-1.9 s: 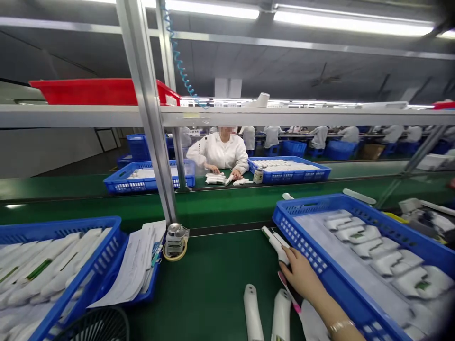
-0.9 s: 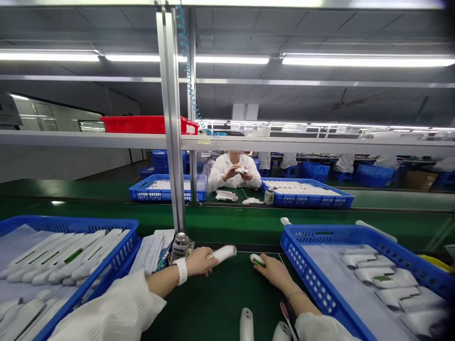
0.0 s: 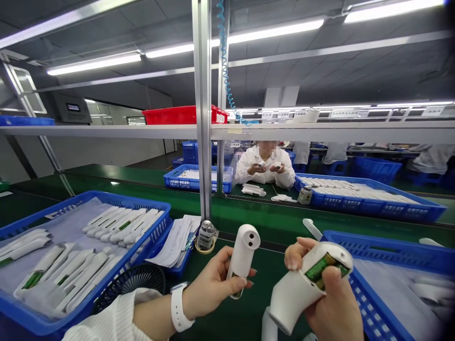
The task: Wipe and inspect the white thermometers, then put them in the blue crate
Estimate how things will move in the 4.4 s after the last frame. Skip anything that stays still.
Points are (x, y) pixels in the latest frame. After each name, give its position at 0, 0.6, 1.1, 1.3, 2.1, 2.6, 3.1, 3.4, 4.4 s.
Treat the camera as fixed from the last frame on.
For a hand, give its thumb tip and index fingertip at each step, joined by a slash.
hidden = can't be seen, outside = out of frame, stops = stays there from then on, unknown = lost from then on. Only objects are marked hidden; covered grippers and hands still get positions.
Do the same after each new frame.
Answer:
white thermometer: (242, 260) (243, 250) (242, 251) (242, 251) (249, 251) (239, 262) (246, 263) (246, 268) (275, 287)
white thermometer: (307, 282) (264, 284) (254, 283) (254, 283) (252, 285) (246, 301) (257, 294) (308, 295) (314, 307)
left hand: (248, 280)/(245, 257) (237, 251)/(245, 246) (235, 246)/(250, 248) (237, 247)/(249, 244) (263, 295)/(243, 237) (245, 320)/(251, 257) (263, 306)/(247, 246) (241, 276)/(238, 253) (287, 306)/(276, 282)
right hand: (330, 261)/(297, 242) (275, 247)/(265, 240) (259, 246)/(251, 241) (259, 245)/(252, 239) (255, 252)/(253, 240) (259, 279)/(264, 242) (262, 271)/(260, 245) (318, 257)/(291, 240) (326, 265)/(303, 253)

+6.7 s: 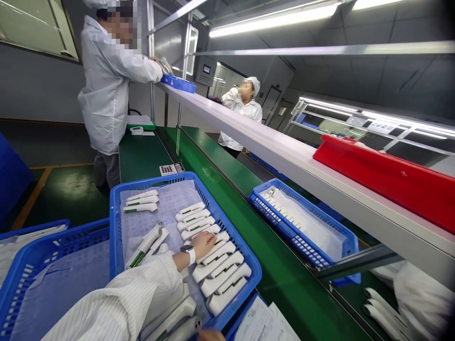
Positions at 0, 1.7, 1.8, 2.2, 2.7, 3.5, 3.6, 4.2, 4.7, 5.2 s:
white thermometer: (182, 332) (182, 332) (182, 332) (182, 332) (182, 332) outside outside outside outside outside
white thermometer: (171, 320) (171, 320) (171, 320) (171, 320) (171, 320) (159, 329) (162, 317) (167, 327) (164, 340) outside
left hand: (219, 241)/(217, 239) (164, 283)/(171, 266) (159, 259)/(162, 247) (157, 239)/(154, 233) (176, 298)/(181, 278) (176, 318)/(188, 294) (170, 312)/(180, 294) outside/(164, 324) (166, 340)/(171, 322) (183, 294)/(185, 282)

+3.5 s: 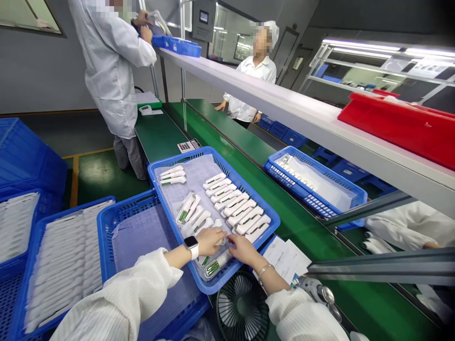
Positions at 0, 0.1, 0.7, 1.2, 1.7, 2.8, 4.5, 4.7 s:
white thermometer: (212, 254) (213, 247) (215, 254) (215, 261) stops
white thermometer: (212, 241) (212, 241) (212, 241) (212, 241) (213, 245) (214, 247) (216, 252) (216, 252)
left hand: (223, 247)/(228, 235) (218, 243)/(223, 234) (214, 268)/(213, 253) (216, 260)/(217, 252) (223, 236)/(222, 229) (210, 255)/(208, 247) (218, 227)/(215, 222) (216, 219)/(213, 214)
right hand: (225, 249)/(226, 242) (225, 251)/(226, 245) (226, 248)/(228, 244) (222, 240)/(224, 234) (220, 244)/(220, 237) (217, 244)/(218, 238) (218, 234)/(217, 226) (218, 237)/(217, 230)

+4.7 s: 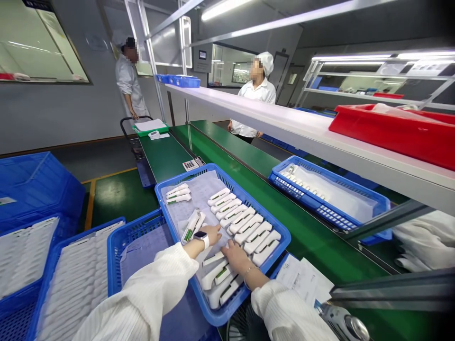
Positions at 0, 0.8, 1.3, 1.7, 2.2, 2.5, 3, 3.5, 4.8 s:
white thermometer: hidden (213, 245) (209, 252) (214, 254) (204, 259) stops
white thermometer: hidden hidden (207, 239) (207, 239) (209, 234) (212, 234) (211, 228) (217, 242) (213, 249)
left hand: (222, 237)/(219, 231) (210, 246)/(210, 241) (211, 263)/(208, 257) (215, 263)/(213, 256) (220, 235)/(218, 228) (214, 228)/(212, 221) (216, 224)/(212, 219) (212, 230)/(209, 225) (206, 252)/(207, 242)
right hand: (225, 257)/(224, 249) (227, 255)/(227, 249) (224, 255)/(225, 249) (226, 254)/(226, 247) (219, 258)/(218, 245) (227, 246)/(222, 237) (210, 239)/(214, 219) (216, 234)/(218, 231) (217, 247)/(217, 241)

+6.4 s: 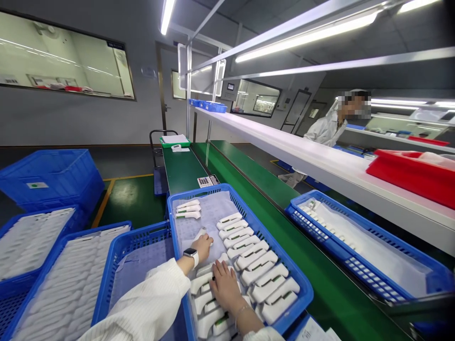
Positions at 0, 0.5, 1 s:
white thermometer: (208, 243) (215, 239) (203, 265)
left hand: (214, 253)/(213, 245) (209, 243)/(209, 235) (206, 252)/(204, 246)

